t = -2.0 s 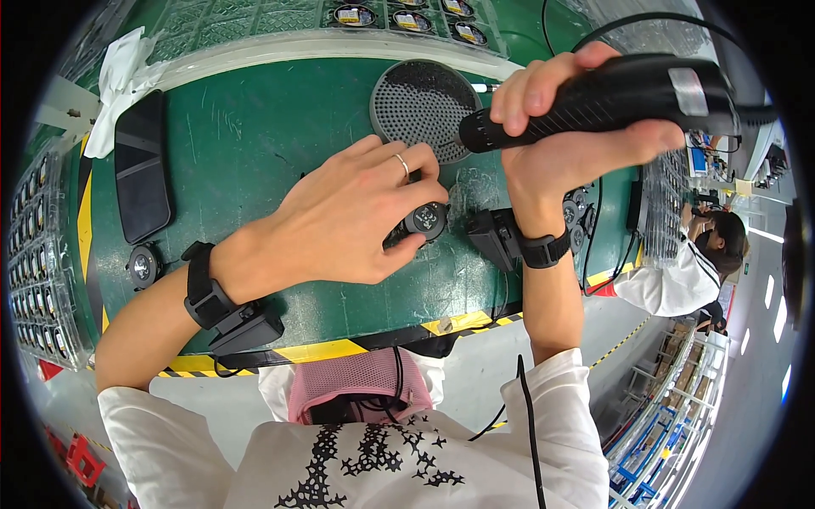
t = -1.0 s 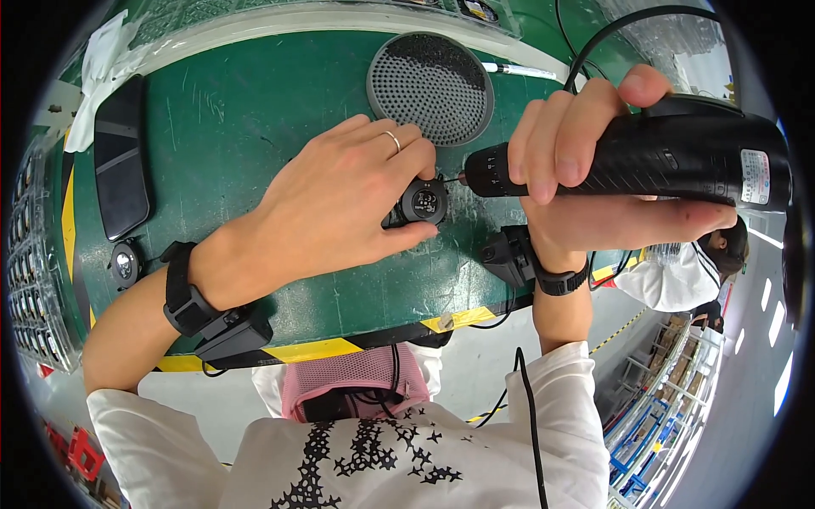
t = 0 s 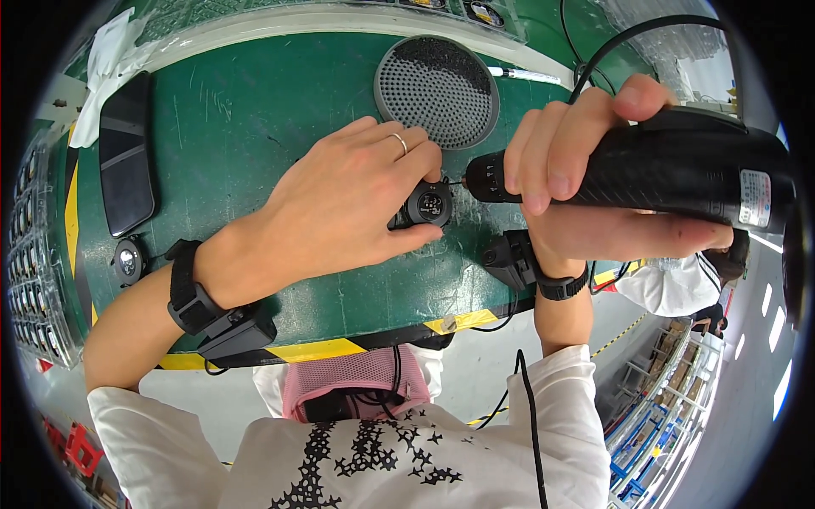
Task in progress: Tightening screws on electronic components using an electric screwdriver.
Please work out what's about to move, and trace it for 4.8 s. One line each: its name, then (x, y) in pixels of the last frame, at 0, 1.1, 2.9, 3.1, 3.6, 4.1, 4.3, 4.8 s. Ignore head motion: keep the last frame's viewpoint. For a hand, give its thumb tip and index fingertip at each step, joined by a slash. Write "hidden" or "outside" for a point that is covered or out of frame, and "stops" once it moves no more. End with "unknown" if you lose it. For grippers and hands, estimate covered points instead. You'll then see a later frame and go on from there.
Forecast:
black electric screwdriver: (633, 165) (651, 138) (638, 89) (638, 87) (665, 173) (663, 153) stops
round black electronic component: (430, 205) (432, 203) (514, 228) stops
round black electronic component: hidden hidden (448, 219) (448, 218) (450, 198) stops
left hand: (427, 226)/(425, 179) (423, 230)/(413, 178) (426, 252)/(451, 230) (425, 250)/(452, 228) (425, 226)/(448, 214) stops
right hand: (717, 286)/(634, 81) (712, 255)/(557, 73) (712, 137)/(610, 28) (711, 141)/(607, 31) (731, 270)/(671, 104) (726, 252)/(632, 74) (726, 252)/(630, 75) (725, 248)/(621, 71)

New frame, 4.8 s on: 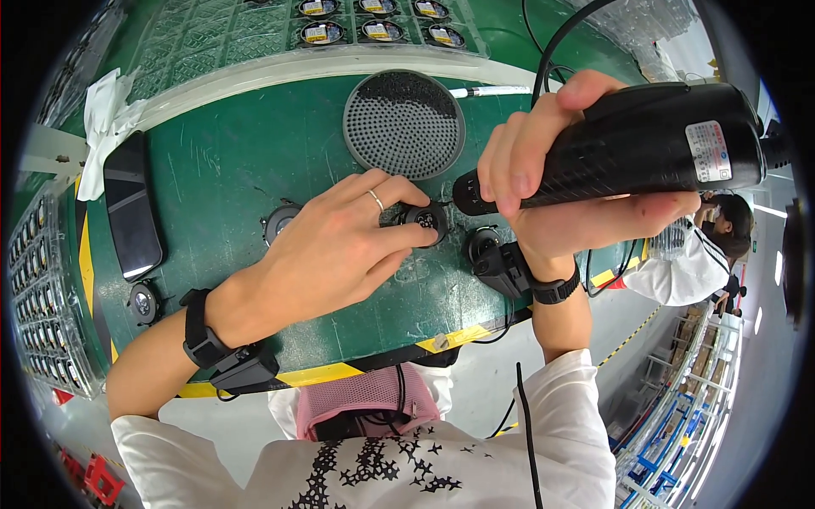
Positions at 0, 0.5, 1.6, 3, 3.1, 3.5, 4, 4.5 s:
black electric screwdriver: (614, 153) (613, 152) (594, 120) hidden hidden (642, 142) (624, 175) (616, 177)
left hand: (403, 249)/(428, 239) (400, 250)/(429, 239) (410, 261)/(432, 242) (411, 267)/(426, 238) (410, 270)/(427, 239) stops
right hand: (705, 239)/(561, 75) (705, 242)/(563, 75) (687, 190)/(518, 88) unknown

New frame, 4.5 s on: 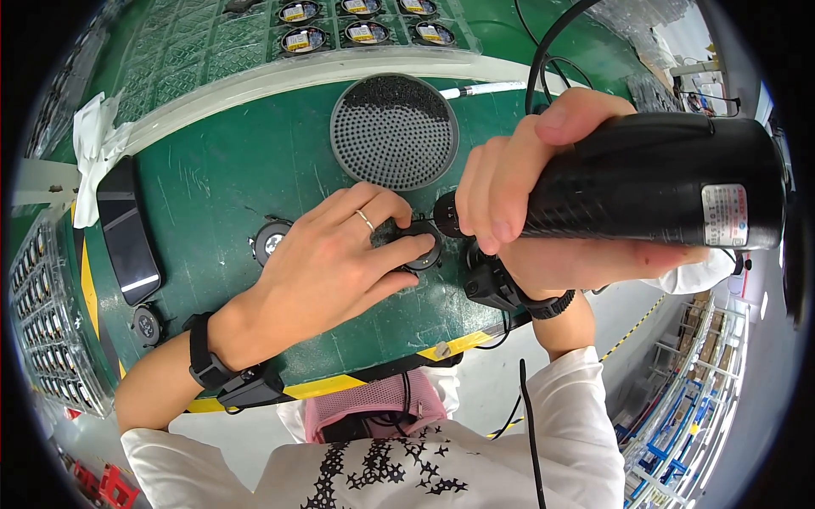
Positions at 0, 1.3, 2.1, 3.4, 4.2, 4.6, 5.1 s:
black electric screwdriver: (618, 187) (618, 152) (589, 85) (614, 177) (606, 174) (601, 199) (581, 169)
round black electronic component: (419, 246) (420, 247) (421, 250) (405, 238) stops
left hand: (404, 283)/(420, 248) (403, 278)/(423, 247) (406, 279)/(410, 247) (404, 271)/(399, 250) stops
right hand: (712, 268)/(549, 92) (731, 213)/(606, 58) (696, 136)/(556, 15) (723, 259)/(572, 62) (717, 267)/(546, 65) (706, 302)/(527, 102) (697, 291)/(526, 119)

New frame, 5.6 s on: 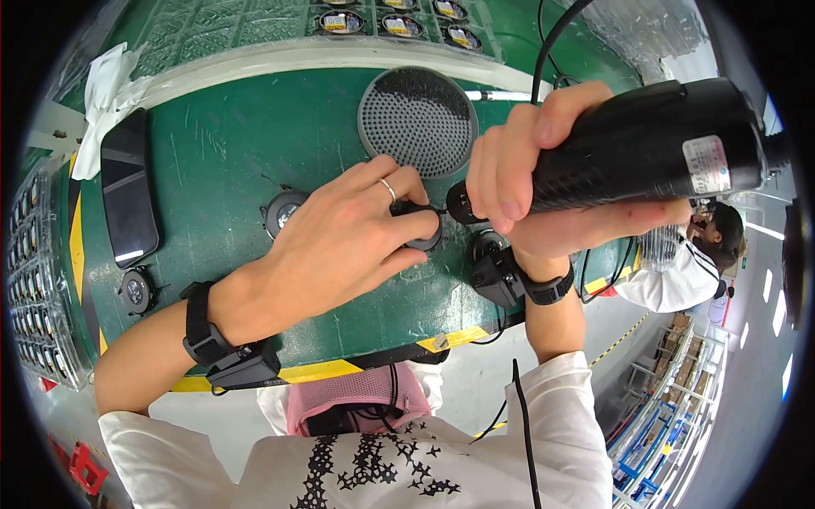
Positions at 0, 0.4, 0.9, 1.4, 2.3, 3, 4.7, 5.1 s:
black electric screwdriver: (611, 153) (623, 127) (609, 105) (651, 193) (619, 184) (620, 190) (615, 171) (614, 174)
left hand: (413, 257)/(416, 234) (418, 251)/(420, 234) (415, 249)/(416, 228) (409, 255)/(418, 227) (405, 256)/(417, 225) (411, 239)/(408, 224) (411, 252)/(418, 206) (412, 253)/(418, 207)
right hand: (693, 242)/(558, 112) (703, 192)/(628, 64) (692, 161)/(600, 42) (734, 272)/(687, 128) (714, 260)/(589, 101) (713, 255)/(632, 115) (708, 268)/(576, 110) (710, 276)/(578, 114)

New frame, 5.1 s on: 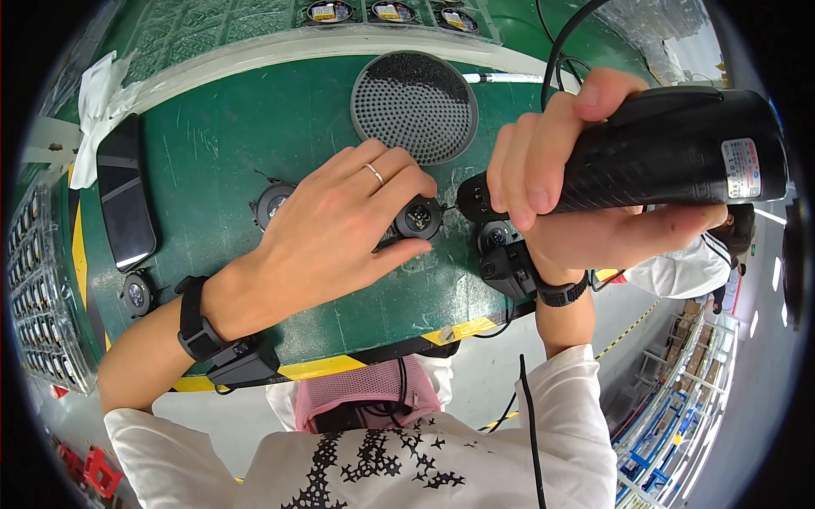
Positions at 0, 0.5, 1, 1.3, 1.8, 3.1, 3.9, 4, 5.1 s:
black electric screwdriver: (627, 157) (624, 162) (637, 180) (637, 182) (640, 168) (627, 176) (617, 169) (616, 168) (656, 149)
left hand: (415, 245)/(418, 196) (415, 247)/(416, 203) (413, 246)/(402, 222) (410, 245)/(400, 218) (407, 240)/(395, 189) (409, 250)/(431, 199) stops
right hand: (728, 270)/(584, 89) (722, 288)/(578, 106) (715, 287)/(571, 138) (697, 265)/(534, 146) (692, 254)/(546, 159) (724, 258)/(625, 101) (720, 268)/(606, 98) (720, 268)/(606, 104) (735, 241)/(630, 103)

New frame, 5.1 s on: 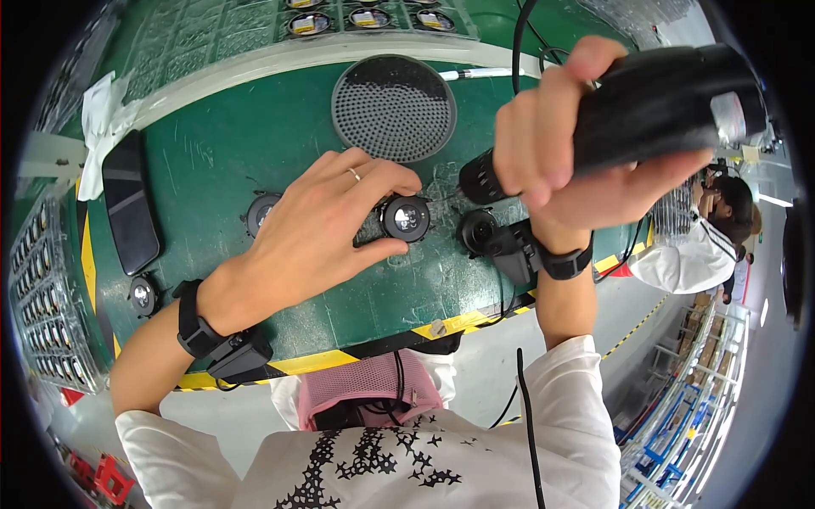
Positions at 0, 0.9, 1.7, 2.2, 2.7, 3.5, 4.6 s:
black electric screwdriver: (618, 117) (586, 96) (603, 96) (596, 95) (571, 67) (568, 43) (571, 45)
round black electronic component: (406, 218) (471, 193) stops
round black electronic component: (266, 215) (266, 215) (266, 215) (266, 215) (266, 215) hidden (403, 212)
left hand: (395, 244)/(410, 195) (339, 230)/(334, 206) (358, 262)/(342, 254) (407, 328)/(426, 292) (368, 356)/(368, 277) (415, 244)/(423, 245) (403, 242)/(421, 209)
right hand: (722, 210)/(577, 72) (675, 86)/(594, 16) (648, 71)/(635, 58) (646, 69)/(615, 39) (632, 44)/(565, 1) (509, 17)/outside (508, 17)/outside

